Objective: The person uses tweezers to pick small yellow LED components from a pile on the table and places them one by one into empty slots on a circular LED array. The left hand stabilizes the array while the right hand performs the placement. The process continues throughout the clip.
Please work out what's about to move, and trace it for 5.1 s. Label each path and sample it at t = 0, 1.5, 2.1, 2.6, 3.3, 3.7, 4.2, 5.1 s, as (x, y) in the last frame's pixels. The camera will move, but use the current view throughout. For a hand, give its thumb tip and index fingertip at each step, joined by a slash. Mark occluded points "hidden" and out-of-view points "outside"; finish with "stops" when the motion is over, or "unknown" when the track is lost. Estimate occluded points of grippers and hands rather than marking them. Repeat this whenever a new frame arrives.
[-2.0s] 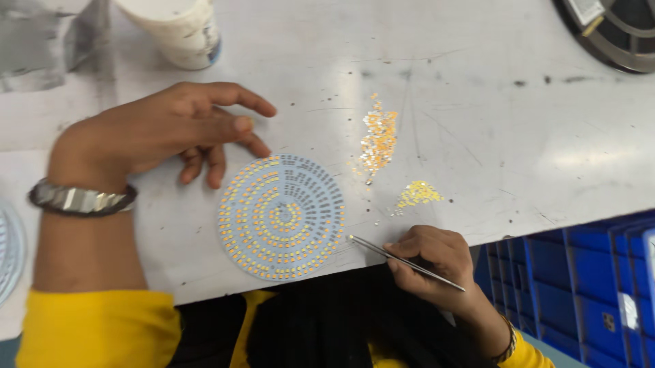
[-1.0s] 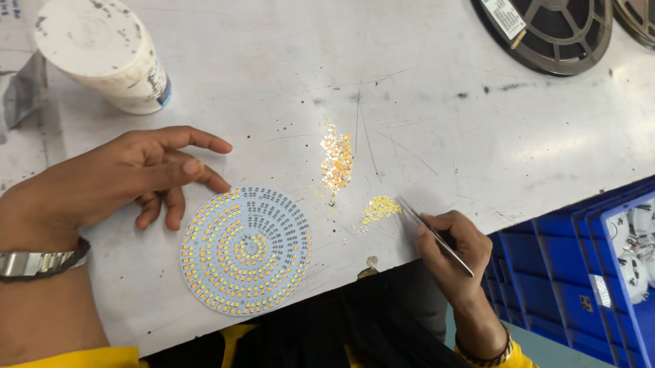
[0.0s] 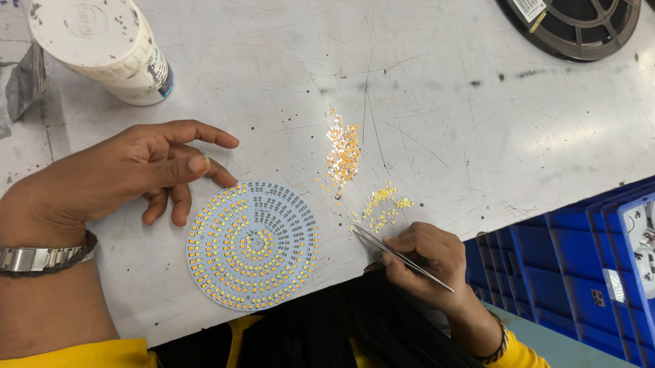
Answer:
metal tweezers: (403, 259) (403, 271) (415, 266) (411, 264) (373, 287) (367, 305) (369, 301) (402, 246)
left hand: (211, 160)/(233, 145) (223, 166)/(245, 149) (214, 167)/(240, 154) (220, 166)/(245, 151) (224, 165)/(250, 146) (224, 164)/(251, 145) (223, 162)/(253, 145) (222, 171)/(244, 156)
right hand: (386, 254)/(394, 245) (382, 267)/(388, 258) (397, 262)/(403, 253) (388, 263)/(392, 255) (353, 286)/(359, 275) (349, 299)/(357, 288) (348, 296)/(357, 286) (382, 243)/(390, 231)

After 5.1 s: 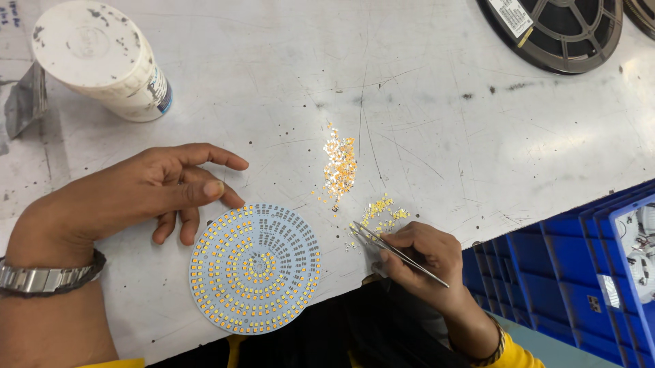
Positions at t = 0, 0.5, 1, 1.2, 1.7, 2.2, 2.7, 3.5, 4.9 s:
metal tweezers: (400, 255) (397, 261) (392, 278) (367, 295) (353, 315) (411, 258) (400, 269) (401, 265) (359, 314)
left hand: (225, 186)/(245, 169) (212, 193)/(233, 175) (231, 185)/(254, 160) (237, 182)/(259, 158) (238, 178)/(259, 156) (229, 186)/(247, 167) (219, 190)/(241, 174) (218, 191)/(236, 174) (233, 188)/(255, 164)
right hand: (380, 253)/(388, 240) (378, 259)/(386, 246) (372, 277)/(373, 264) (350, 294)/(353, 282) (337, 306)/(343, 298) (389, 255)/(395, 248) (383, 262)/(391, 253) (384, 258)/(393, 249) (342, 308)/(348, 297)

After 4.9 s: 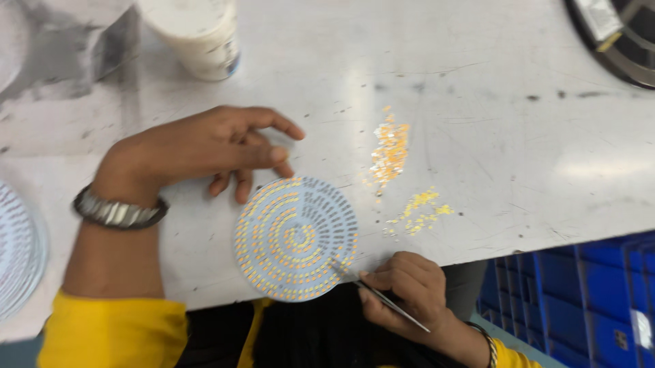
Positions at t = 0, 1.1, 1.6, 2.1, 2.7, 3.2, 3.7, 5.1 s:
metal tweezers: (381, 295) (437, 269) (438, 265) (444, 265) (389, 290) (445, 277) (434, 278) (403, 273)
left hand: (283, 155)/(302, 136) (266, 161)/(281, 147) (268, 164)/(285, 148) (281, 162)/(297, 143) (295, 159)/(308, 138) (282, 161)/(295, 144) (277, 163)/(290, 149) (293, 165)/(309, 139)
right hand: (365, 288)/(372, 278) (420, 259)/(429, 253) (420, 255)/(431, 248) (424, 256)/(431, 249) (372, 284)/(376, 274) (424, 268)/(434, 261) (417, 271)/(428, 263) (384, 275)/(384, 264)

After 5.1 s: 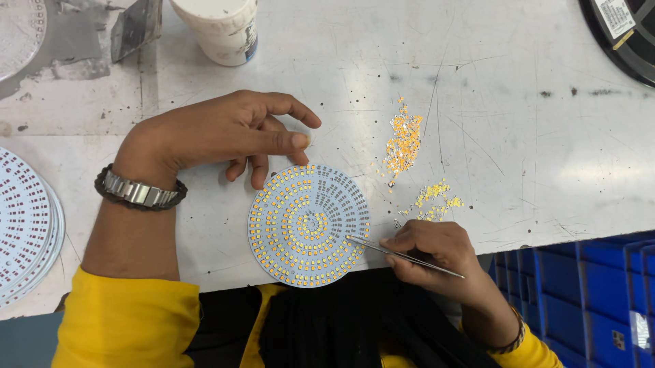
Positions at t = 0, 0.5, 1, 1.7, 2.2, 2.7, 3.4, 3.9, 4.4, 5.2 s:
metal tweezers: (405, 257) (410, 275) (398, 276) (458, 255) (452, 254) (398, 270) (400, 273) (456, 252) (452, 255) (393, 264)
left hand: (305, 146)/(319, 125) (310, 145)/(321, 125) (308, 147)/(320, 125) (290, 149)/(303, 136) (291, 151)/(301, 136) (317, 154)/(328, 133) (312, 152)/(323, 133) (298, 153)/(308, 141) (301, 155)/(308, 141) (310, 152)/(321, 134)
right hand: (387, 259)/(388, 248) (387, 269)/(393, 259) (381, 271)/(385, 259) (439, 247)/(447, 239) (436, 247)/(445, 241) (382, 266)/(388, 254) (382, 266)/(388, 256) (437, 244)/(445, 238) (434, 249)/(443, 240) (378, 263)/(381, 250)

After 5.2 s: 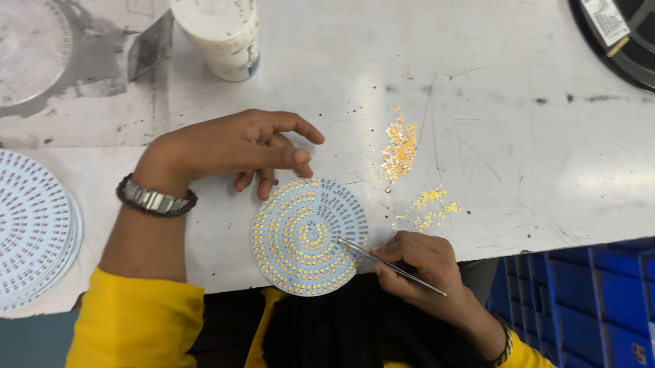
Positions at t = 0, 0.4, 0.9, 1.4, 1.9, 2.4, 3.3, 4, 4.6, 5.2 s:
metal tweezers: (392, 267) (391, 266) (393, 266) (464, 259) (452, 260) (449, 262) (448, 265) (399, 277) (395, 271) (469, 251)
round LED circuit board: (310, 237) (310, 237) (310, 237) (310, 237) (310, 237) (310, 237) (310, 237) (310, 246) (310, 246) (301, 254)
left hand: (309, 158)/(321, 141) (313, 160)/(324, 140) (313, 160)/(324, 140) (309, 166)/(319, 147) (308, 169)/(314, 153) (309, 167)/(308, 152) (304, 169)/(307, 153) (326, 177)/(339, 153) (331, 176)/(336, 154) (308, 184)/(317, 166)
right hand: (377, 266)/(380, 253) (372, 266)/(376, 252) (379, 267)/(382, 254) (445, 252)/(454, 246) (434, 257)/(442, 247) (430, 260)/(437, 248) (427, 263)/(434, 253) (382, 278)/(386, 267) (375, 273)/(379, 263) (453, 244)/(458, 239)

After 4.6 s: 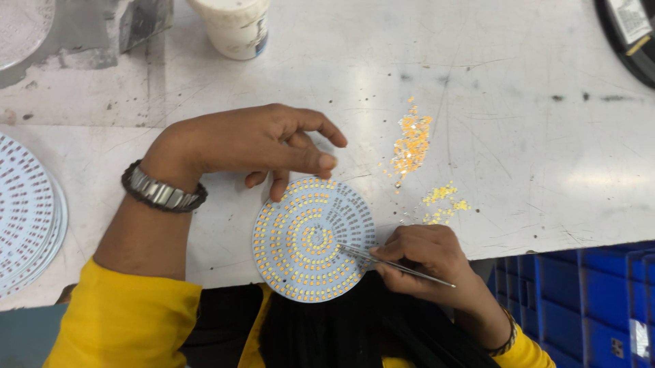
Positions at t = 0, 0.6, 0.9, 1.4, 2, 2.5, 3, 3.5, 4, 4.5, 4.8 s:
metal tweezers: (397, 266) (470, 248) (473, 239) (465, 250) (467, 244) (468, 243) (415, 278) (387, 297) (388, 302) (460, 234) (455, 236)
round LED circuit board: (313, 239) (302, 247) (302, 247) (302, 247) (302, 247) (302, 247) (316, 237) (316, 235) (313, 241) (304, 245) (304, 245)
left hand: (339, 167)/(342, 143) (312, 174)/(320, 155) (317, 173)/(320, 155) (322, 174)/(321, 154) (321, 175)/(318, 154) (321, 176)/(318, 156) (334, 162)/(343, 141) (339, 157)/(343, 141) (327, 164)/(339, 144) (318, 172)/(320, 154) (318, 173)/(319, 155)
right hand: (377, 267)/(381, 257) (455, 240)/(460, 235) (454, 231)/(460, 226) (446, 245)/(455, 238) (448, 238)/(455, 230) (451, 237)/(457, 230) (397, 273)/(403, 264) (371, 287)/(380, 282) (379, 284)/(390, 280) (445, 226)/(451, 222) (438, 229)/(444, 222)

